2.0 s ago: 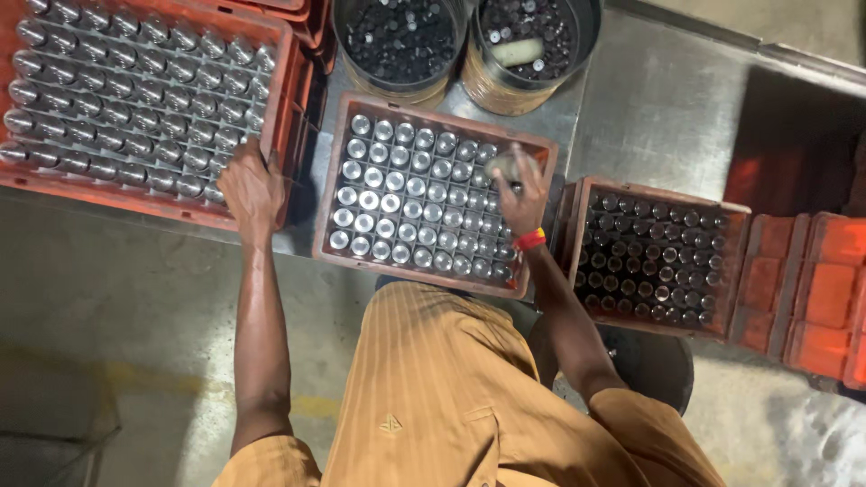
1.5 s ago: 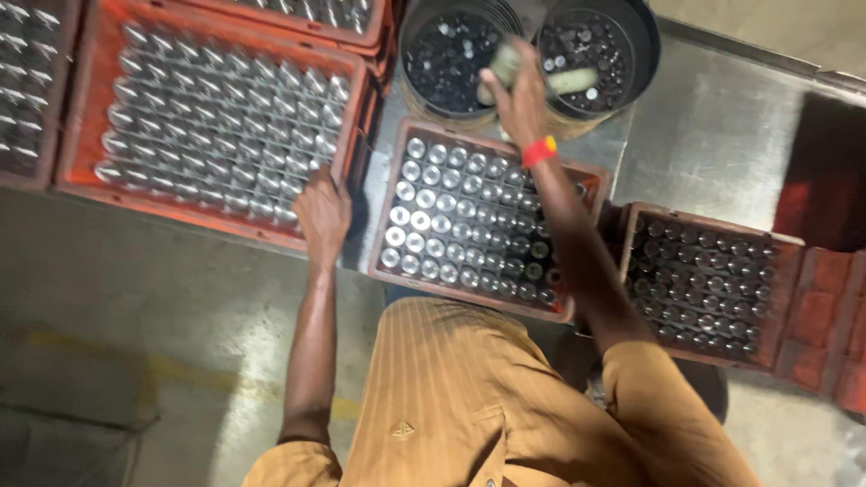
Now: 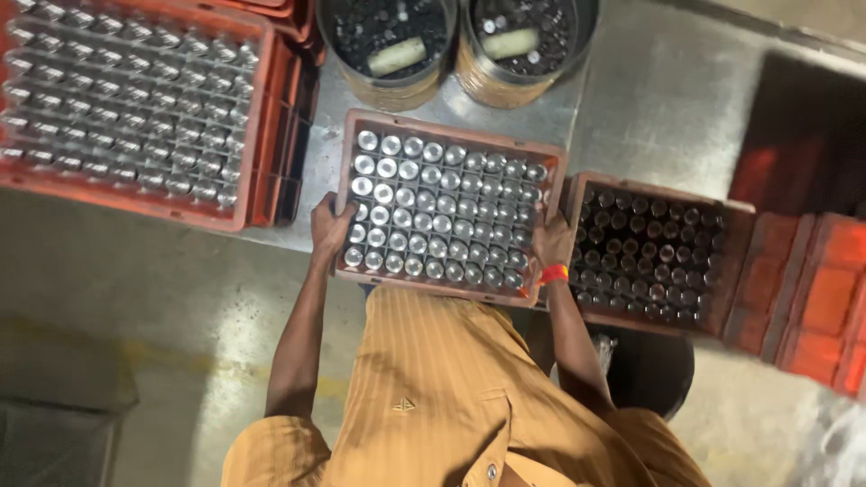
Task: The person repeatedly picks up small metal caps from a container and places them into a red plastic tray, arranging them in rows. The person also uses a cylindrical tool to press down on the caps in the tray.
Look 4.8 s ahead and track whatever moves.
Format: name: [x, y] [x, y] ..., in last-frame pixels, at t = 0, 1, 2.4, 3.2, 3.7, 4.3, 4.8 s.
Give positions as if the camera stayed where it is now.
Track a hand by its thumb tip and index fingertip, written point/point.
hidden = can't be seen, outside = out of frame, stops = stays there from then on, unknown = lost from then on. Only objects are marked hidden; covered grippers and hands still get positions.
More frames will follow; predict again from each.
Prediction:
left hand: [355, 203]/[343, 198] [395, 138]/[382, 110] [391, 158]/[381, 142] [381, 193]/[378, 167] [387, 182]/[378, 165] [378, 218]/[389, 188] [377, 209]/[378, 195]
right hand: [536, 204]/[549, 199] [389, 140]/[401, 130] [409, 165]/[418, 156] [406, 193]/[409, 183] [405, 192]/[411, 184] [407, 212]/[409, 193] [401, 213]/[407, 208]

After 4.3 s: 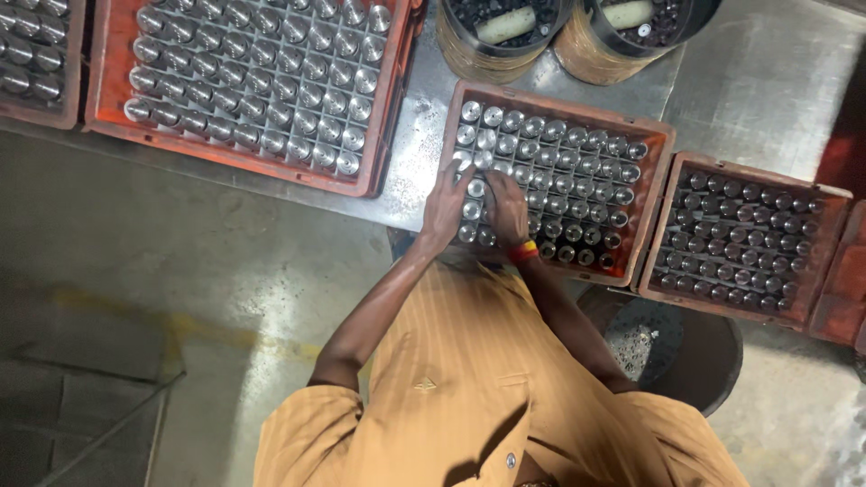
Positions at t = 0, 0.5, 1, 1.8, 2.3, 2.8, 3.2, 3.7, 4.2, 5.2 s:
shiny metal cylinder: hidden hidden hidden hidden [505, 225] [474, 211] [474, 211] [474, 211] hidden hidden
shiny metal cylinder: hidden hidden hidden hidden hidden hidden [467, 231] [492, 228] [468, 235] hidden
left hand: [455, 196]/[470, 165] [453, 188]/[455, 173] [461, 209]/[461, 183] [455, 209]/[450, 193] [463, 207]/[461, 191] [451, 243]/[460, 227] [447, 231]/[447, 225] [461, 240]/[459, 225] [473, 184]/[476, 175] [514, 127]/[504, 112]
right hand: [487, 190]/[490, 171] [480, 192]/[485, 187] [484, 212]/[491, 188] [470, 218]/[470, 207] [492, 219]/[495, 209] [478, 240]/[478, 227] [475, 239]/[471, 228] [491, 240]/[488, 221] [519, 183]/[520, 175] [570, 120]/[565, 121]

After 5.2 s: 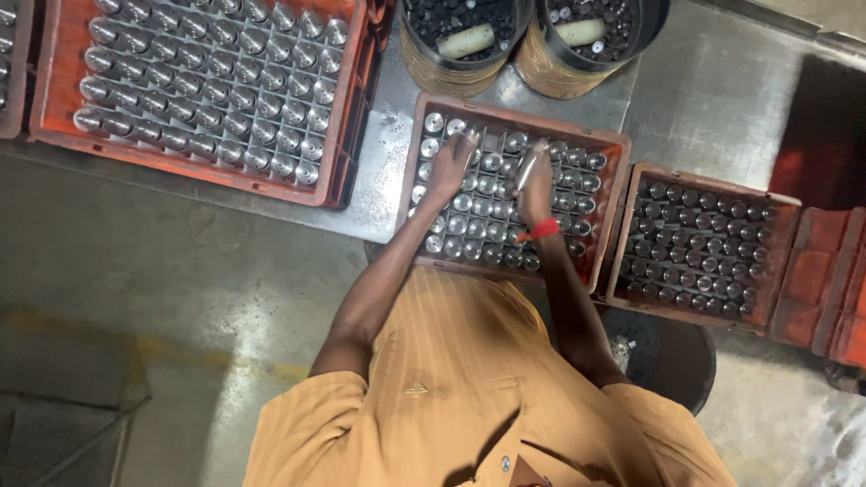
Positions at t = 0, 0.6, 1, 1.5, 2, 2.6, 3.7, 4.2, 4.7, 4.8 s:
shiny metal cylinder: [529, 168] [495, 139] stops
shiny metal cylinder: hidden [489, 160] [540, 170] [489, 163] [489, 163] [489, 163] [489, 163] [489, 163] hidden hidden
shiny metal cylinder: hidden hidden hidden [500, 193] [525, 194] [486, 188] [486, 188] [486, 188] hidden hidden
shiny metal cylinder: hidden hidden hidden hidden hidden hidden hidden [522, 235] [476, 232] hidden
left hand: [480, 141]/[470, 126] [478, 159]/[466, 141] [475, 145]/[467, 138] [464, 184]/[468, 170] [464, 172]/[463, 167] [455, 216]/[454, 200] [454, 235]/[458, 218] [454, 215]/[452, 207] [439, 249]/[461, 233] [439, 248]/[460, 237]
right hand: [533, 134]/[529, 135] [478, 158]/[489, 149] [533, 163]/[531, 157] [496, 188]/[498, 179] [545, 181]/[532, 175] [488, 216]/[491, 209] [490, 239]/[489, 227] [530, 230]/[522, 215] [495, 256]/[493, 243] [487, 262]/[489, 250]

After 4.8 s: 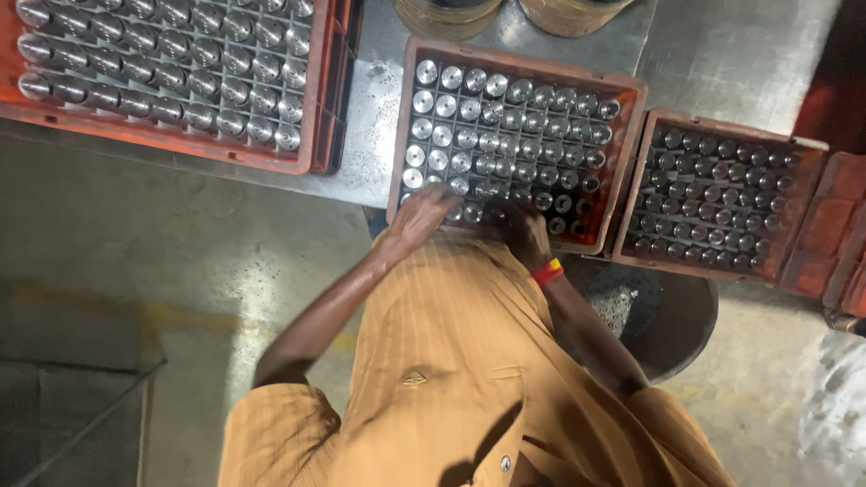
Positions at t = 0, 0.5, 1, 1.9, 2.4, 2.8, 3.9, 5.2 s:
shiny metal cylinder: hidden hidden hidden [519, 79] [509, 97] [515, 85] stops
left hand: [438, 207]/[459, 195] [456, 204]/[455, 193] [443, 222]/[454, 204] [527, 74]/[510, 66] [503, 109]/[506, 77] [503, 119]/[493, 96] [500, 145]/[493, 134] [493, 163]/[485, 150]
right hand: [489, 222]/[490, 208] [524, 202]/[508, 201] [488, 227]/[485, 207] [536, 87]/[547, 71] [545, 106]/[560, 90] [522, 120]/[533, 106] [511, 148]/[520, 139] [520, 169]/[530, 158]

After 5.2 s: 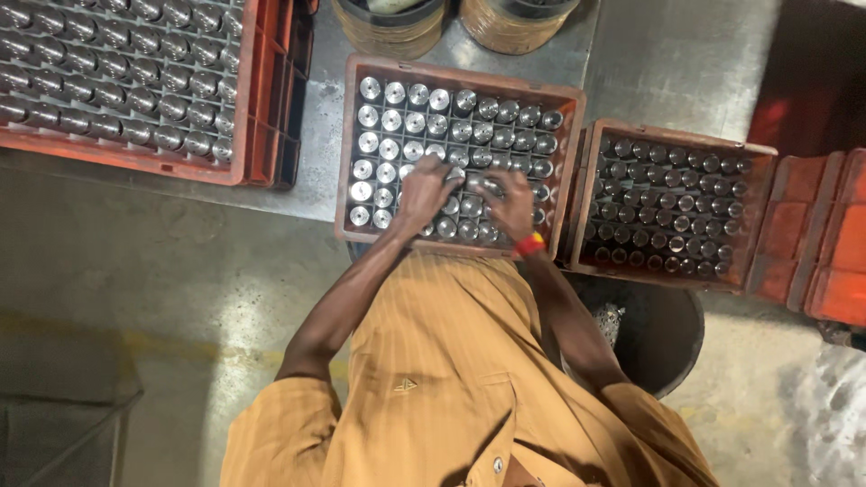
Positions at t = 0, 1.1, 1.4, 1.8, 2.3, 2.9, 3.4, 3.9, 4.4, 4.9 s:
shiny metal cylinder: hidden [479, 213] [524, 212] hidden hidden hidden hidden hidden hidden hidden
shiny metal cylinder: hidden hidden hidden hidden [472, 230] [502, 217] hidden hidden hidden hidden
shiny metal cylinder: hidden hidden hidden hidden hidden hidden hidden [496, 109] [504, 117] [506, 127]
shiny metal cylinder: hidden hidden hidden hidden hidden hidden hidden [520, 117] [550, 127] [531, 131]
left hand: [456, 179]/[448, 168] [456, 210]/[450, 195] [449, 190]/[452, 184] [438, 233]/[459, 215] [442, 227]/[440, 227] [457, 232]/[453, 216] [440, 209]/[442, 197] [496, 127]/[486, 100] [507, 109]/[495, 99] [487, 155]/[504, 131]
right hand: [480, 185]/[490, 173] [469, 223]/[474, 211] [516, 211]/[518, 201] [487, 236]/[485, 219] [474, 245]/[474, 222] [490, 226]/[488, 212] [508, 198]/[505, 190] [518, 124]/[523, 107] [563, 120]/[564, 107] [538, 157]/[540, 138]

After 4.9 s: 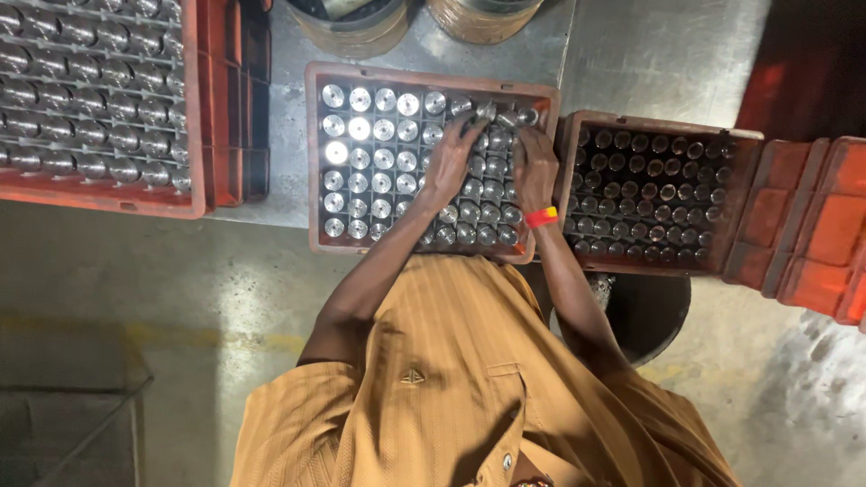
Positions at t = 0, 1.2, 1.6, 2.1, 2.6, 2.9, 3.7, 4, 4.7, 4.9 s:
shiny metal cylinder: hidden hidden [488, 156] [519, 182] [492, 156] hidden hidden hidden hidden hidden
left hand: [467, 143]/[483, 117] [457, 162]/[475, 129] [460, 156]/[456, 142] [462, 159]/[466, 150] [459, 188]/[460, 171] [468, 176]/[459, 161] [452, 213]/[461, 197] [456, 203]/[455, 190] [449, 232]/[460, 209] [448, 239]/[458, 215]
right hand: [518, 145]/[520, 125] [504, 158]/[509, 140] [480, 162]/[490, 153] [515, 167]/[514, 162] [496, 192]/[499, 178] [487, 184]/[496, 168] [496, 214]/[496, 203] [478, 211]/[481, 201] [493, 227]/[492, 208] [489, 233]/[484, 219]

